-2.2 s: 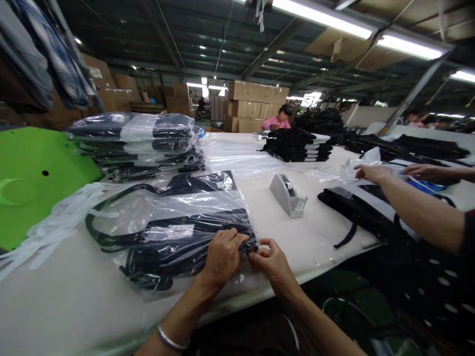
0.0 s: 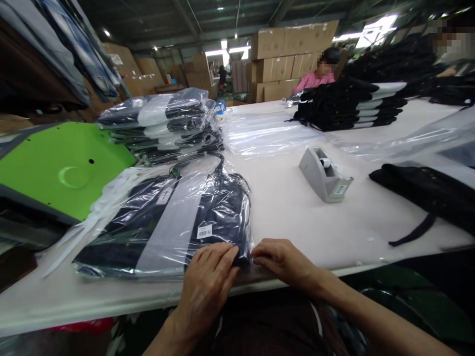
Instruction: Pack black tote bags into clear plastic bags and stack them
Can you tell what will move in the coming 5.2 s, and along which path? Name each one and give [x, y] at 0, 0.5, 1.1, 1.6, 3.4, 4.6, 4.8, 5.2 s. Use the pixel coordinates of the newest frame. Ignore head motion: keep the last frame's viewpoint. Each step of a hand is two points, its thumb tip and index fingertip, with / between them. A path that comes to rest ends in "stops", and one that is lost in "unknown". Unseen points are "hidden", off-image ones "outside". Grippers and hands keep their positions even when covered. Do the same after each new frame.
black tote bag in clear plastic: [172, 225] [175, 225] [171, 224] [172, 226] hidden [153, 226] stops
piece of clear tape: hidden hidden hidden hidden [349, 177] [227, 248] [229, 248] [230, 244]
left hand: [235, 267]/[241, 250] [234, 259]/[239, 252] [229, 268]/[239, 254] [226, 257]/[238, 247] unknown
right hand: [256, 260]/[249, 262] [244, 252]/[241, 253] [248, 257]/[243, 256] [250, 267]/[235, 252] [354, 173]/[357, 177] [224, 246]/[241, 254] [228, 249]/[241, 257] [232, 261]/[237, 241]

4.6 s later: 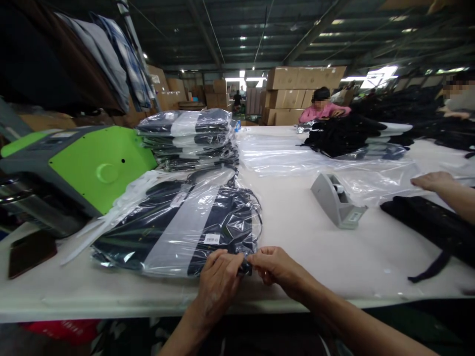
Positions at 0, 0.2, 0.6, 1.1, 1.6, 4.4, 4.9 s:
black tote bag in clear plastic: [182, 227] [180, 228] [184, 225] [192, 223] [202, 229] [237, 249] [207, 155]
piece of clear tape: [247, 258] [249, 259] [253, 254] [249, 249] hidden hidden hidden
left hand: [240, 266]/[246, 257] [238, 264]/[249, 255] [240, 254]/[243, 246] [239, 246]/[246, 236] [271, 251]/[274, 238] unknown
right hand: [245, 256]/[260, 267] [249, 260]/[259, 270] [258, 270]/[258, 253] [246, 253]/[257, 246] [266, 254]/[267, 250] [292, 220]/[288, 222] unknown

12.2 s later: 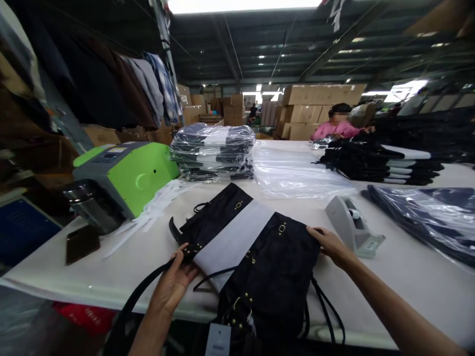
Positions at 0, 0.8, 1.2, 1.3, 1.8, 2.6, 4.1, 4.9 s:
black tote bag with white band and tags: [241, 247] [255, 238] [256, 241] [255, 240] [253, 239] [258, 239] stops
left hand: [184, 252]/[185, 245] [173, 254]/[168, 251] [251, 231]/[247, 225] [253, 225]/[250, 224] [253, 224]/[250, 223] [270, 324]/[274, 333] [295, 246]/[293, 243] [294, 245]/[290, 242]
right hand: [305, 229]/[306, 233] [282, 258]/[272, 257] [282, 237]/[281, 234] [283, 233]/[285, 231] [259, 234]/[257, 234] [308, 311]/[291, 303] [323, 276]/[330, 285] [299, 327]/[299, 330]

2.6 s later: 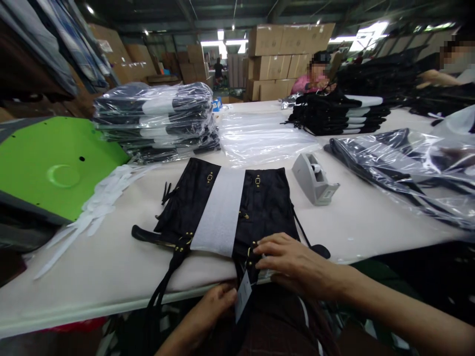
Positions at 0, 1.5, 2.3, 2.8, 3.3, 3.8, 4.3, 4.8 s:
left hand: [237, 289]/[245, 291] [263, 209]/[261, 208] [262, 209]/[259, 207] [262, 209]/[260, 206] [262, 209]/[259, 206] [262, 209]/[259, 207] [260, 200]/[259, 202] [251, 182]/[257, 194]
right hand: [271, 269]/[254, 267] [284, 235]/[290, 241] [266, 280]/[267, 282] [272, 284]/[263, 281] [270, 281]/[268, 280] [275, 282]/[279, 283] [256, 214]/[259, 213] [252, 213]/[259, 220]

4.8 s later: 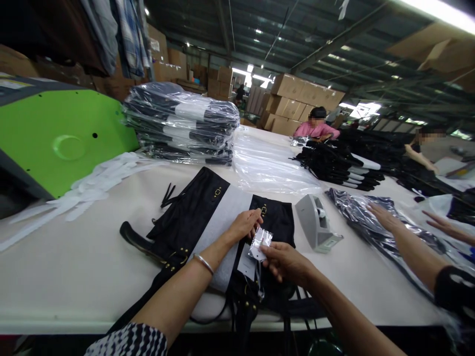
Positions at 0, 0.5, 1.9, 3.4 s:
black tote bag with white band and tags: [226, 232] [226, 234] [226, 235] [226, 250]
left hand: [262, 211]/[262, 224] [244, 266]/[253, 248] [251, 238]/[261, 217] [168, 236]/[164, 237]
right hand: [259, 246]/[262, 255] [265, 251]/[265, 256] [256, 241]/[256, 249] [260, 241]/[266, 234]

